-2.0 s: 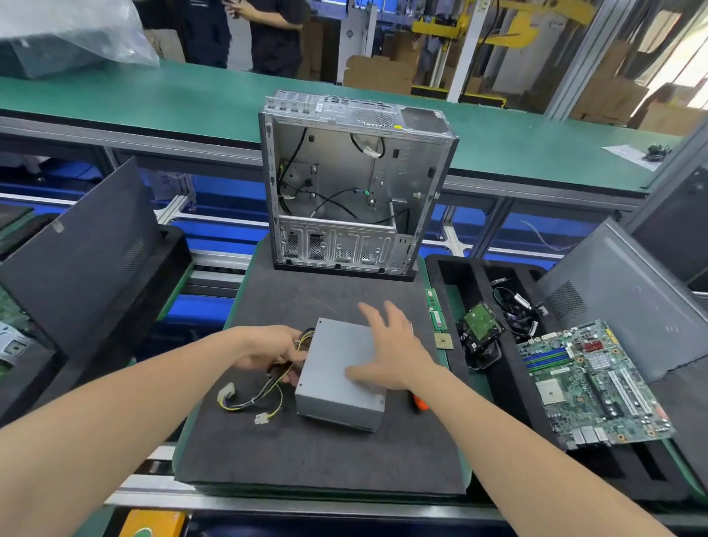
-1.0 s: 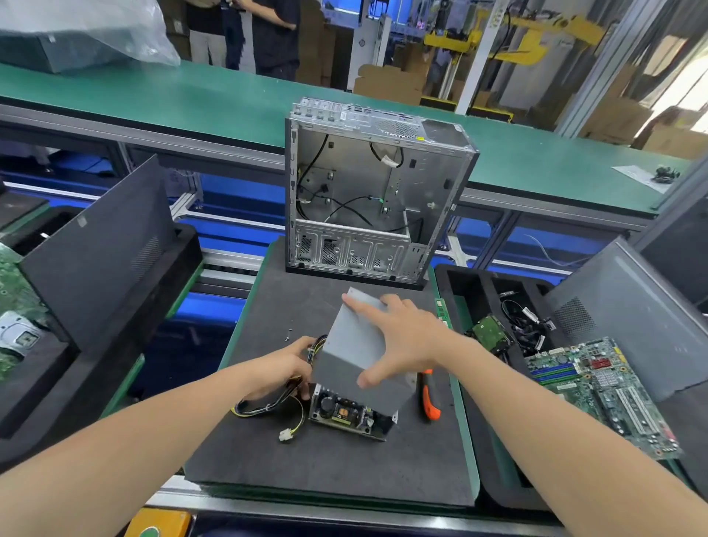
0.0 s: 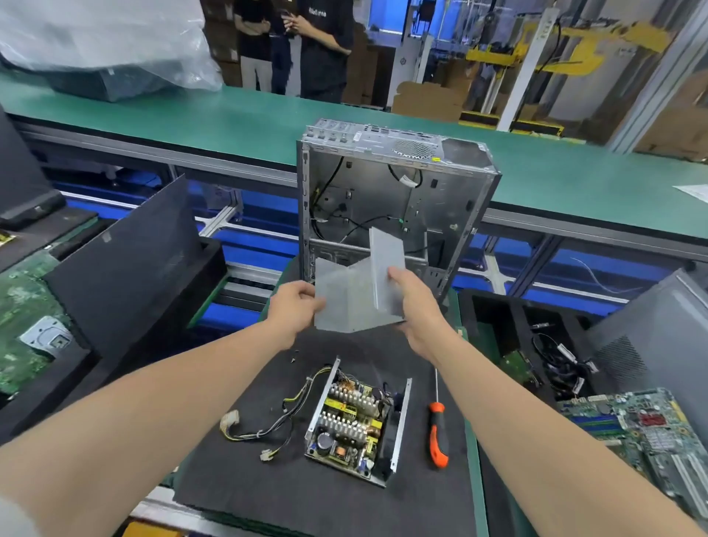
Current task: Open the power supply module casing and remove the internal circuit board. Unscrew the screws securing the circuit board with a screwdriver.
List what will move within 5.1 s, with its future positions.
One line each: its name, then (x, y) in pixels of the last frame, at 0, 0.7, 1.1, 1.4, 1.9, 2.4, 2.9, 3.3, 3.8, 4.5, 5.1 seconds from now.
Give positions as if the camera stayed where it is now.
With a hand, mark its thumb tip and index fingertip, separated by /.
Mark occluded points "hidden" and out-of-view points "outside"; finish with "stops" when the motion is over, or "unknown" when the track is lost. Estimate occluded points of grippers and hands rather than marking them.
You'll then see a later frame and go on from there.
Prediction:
grey metal power supply cover: (356, 291) (320, 308) (319, 319) (317, 331) (321, 326) stops
orange and black screwdriver: (437, 426) (437, 426) (437, 426) (437, 426) (437, 426) (437, 426) (437, 426) (437, 426) (437, 426) (437, 377) (372, 347)
left hand: (324, 302)/(322, 299) (286, 299)/(285, 296) (282, 311)/(281, 308) (280, 320)/(281, 319) (290, 305)/(287, 307) (338, 346)/(339, 352) (317, 360)/(320, 370) (328, 362)/(330, 371) (386, 374)/(392, 369) (356, 379)/(370, 370) (343, 367)/(360, 366)
right hand: (387, 269)/(381, 276) (352, 308)/(344, 293) (355, 318)/(343, 316) (354, 328)/(343, 326) (355, 319)/(347, 318) (359, 336)/(363, 336) (380, 391)/(376, 386) (387, 391)/(374, 383) (410, 363)/(411, 379) (427, 390)/(442, 376) (370, 339)/(378, 329)

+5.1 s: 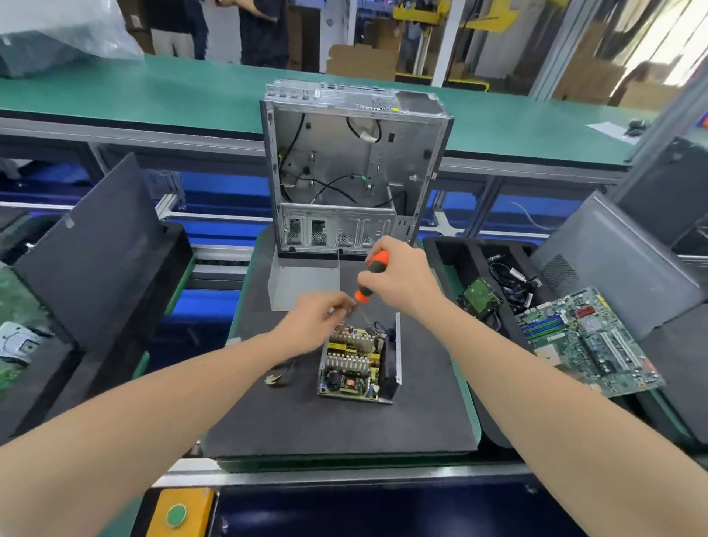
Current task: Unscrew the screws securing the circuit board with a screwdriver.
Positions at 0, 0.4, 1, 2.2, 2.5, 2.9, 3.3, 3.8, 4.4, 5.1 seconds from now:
orange and black screwdriver: (370, 279) (356, 300) (359, 324) (347, 329) (344, 338) (346, 339) (341, 325) (350, 337) (337, 328) hidden
left hand: (341, 309)/(355, 306) (318, 383)/(345, 348) (322, 366)/(355, 341) (320, 363)/(357, 357) (335, 365)/(342, 353) (344, 361)/(348, 350) (353, 358)/(350, 352) (352, 353)/(354, 351) (352, 352)/(354, 361) (351, 350)/(346, 359)
right hand: (365, 276)/(370, 267) (349, 293)/(357, 278) (348, 319)/(356, 306) (343, 346)/(338, 330) (325, 322)/(348, 322) (348, 344)/(342, 344) (326, 314)/(351, 313) (363, 340)/(344, 340) (339, 324)/(346, 321) (338, 316)/(347, 318)

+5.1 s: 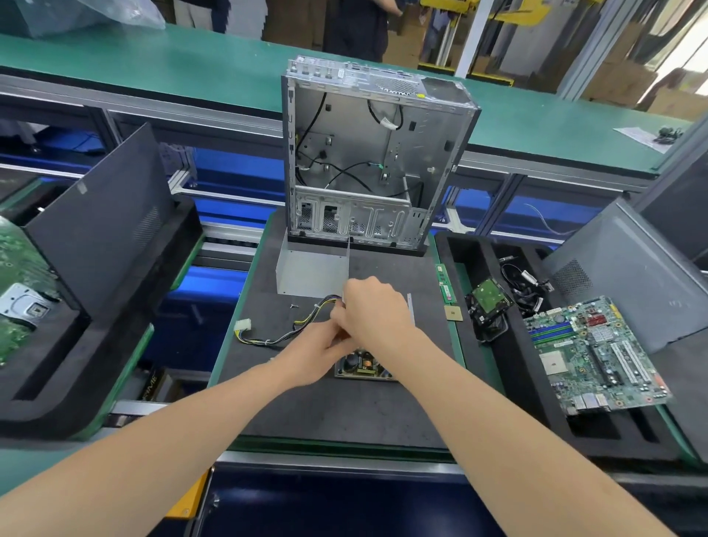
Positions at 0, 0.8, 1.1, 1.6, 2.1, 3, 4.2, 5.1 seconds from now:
right hand: (346, 303)/(356, 306) (340, 308)/(353, 306) (359, 336)/(346, 331) (347, 324)/(344, 318) (333, 300)/(362, 304) (340, 317)/(346, 309) (334, 326)/(350, 311) (327, 311)/(351, 306)

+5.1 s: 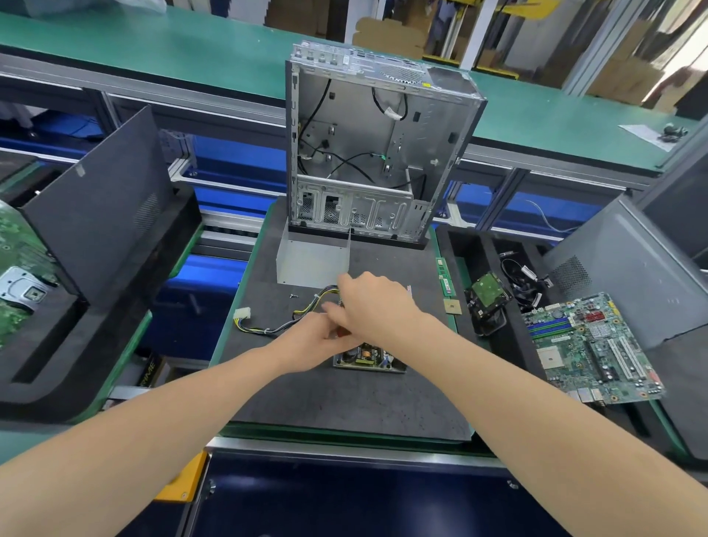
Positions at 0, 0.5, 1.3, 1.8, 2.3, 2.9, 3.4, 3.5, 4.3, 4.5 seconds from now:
left hand: (360, 336)/(352, 346) (360, 336)/(355, 340) (357, 334)/(351, 341) (357, 333)/(358, 335) (358, 334)/(350, 342) (359, 335)/(356, 337) (319, 349)/(364, 325) (318, 350)/(364, 324) (321, 350)/(367, 327) (317, 345)/(348, 319)
right hand: (328, 300)/(351, 295) (352, 328)/(347, 317) (341, 322)/(348, 303) (356, 327)/(346, 317) (332, 297)/(359, 299) (337, 304)/(362, 297) (354, 314)/(354, 304) stops

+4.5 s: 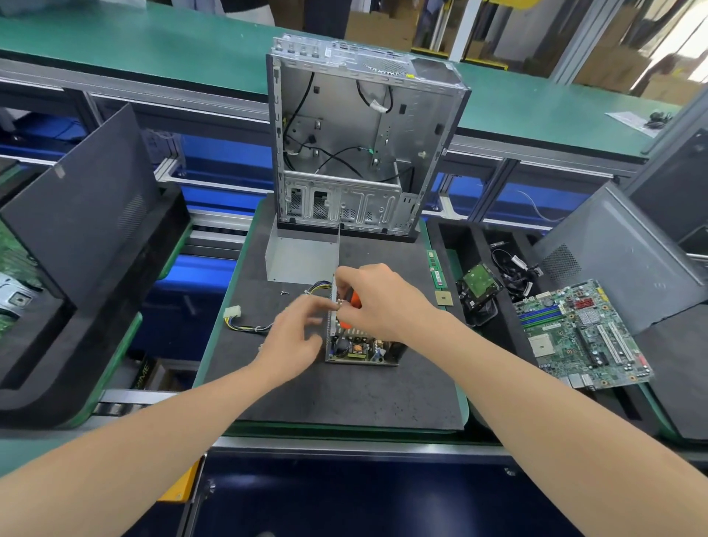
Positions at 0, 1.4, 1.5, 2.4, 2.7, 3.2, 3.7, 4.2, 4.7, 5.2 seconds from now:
orange and black screwdriver: (351, 310) (371, 319) (375, 317) (414, 317) (414, 316) (411, 316) (407, 321) (400, 326) (400, 322) (401, 318)
left hand: (307, 340)/(337, 313) (289, 301)/(284, 296) (289, 300)/(283, 292) (367, 367)/(374, 347) (363, 368)/(374, 347) (366, 370)/(375, 347) (360, 371)/(381, 345) (368, 361)/(379, 341) (398, 338)/(397, 335) (406, 335)/(412, 329)
right hand: (344, 306)/(347, 296) (362, 315)/(365, 307) (367, 314)/(368, 307) (404, 313)/(410, 305) (405, 312)/(407, 305) (401, 310)/(405, 305) (402, 307)/(406, 302) (399, 332)/(395, 327) (393, 300)/(403, 301) (401, 329)/(402, 317)

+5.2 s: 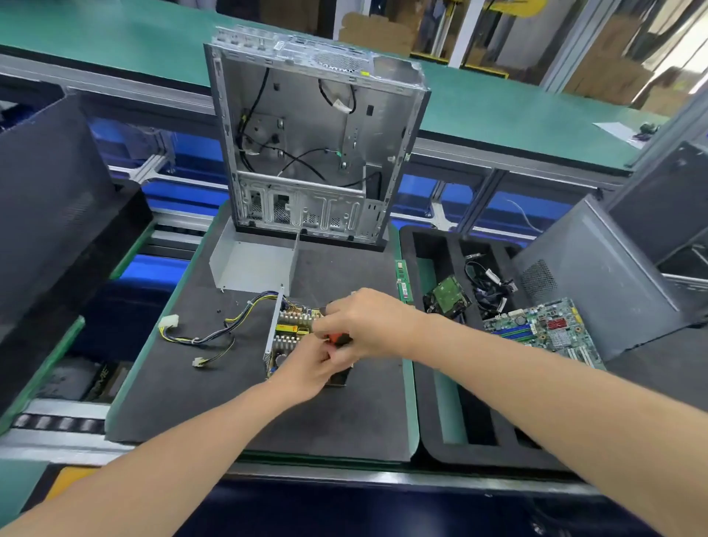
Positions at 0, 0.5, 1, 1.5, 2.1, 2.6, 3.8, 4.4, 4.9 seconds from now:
orange and black screwdriver: (337, 338) (333, 327) (328, 316) (333, 332) (334, 321) (336, 321) (343, 334) (338, 327) (333, 320)
left hand: (348, 356)/(355, 349) (344, 349)/(345, 348) (347, 354)/(348, 337) (349, 353)/(342, 359) (345, 355)/(350, 342) (348, 354)/(349, 355) (362, 350)/(359, 352) (352, 357)/(351, 364) (355, 349)/(364, 344)
right hand: (336, 350)/(338, 337) (343, 318)/(347, 321) (321, 318)/(347, 318) (330, 343)/(336, 333) (320, 325)/(333, 321) (319, 319)/(348, 314) (340, 357)/(337, 345) (333, 340)/(336, 330) (301, 311)/(353, 318)

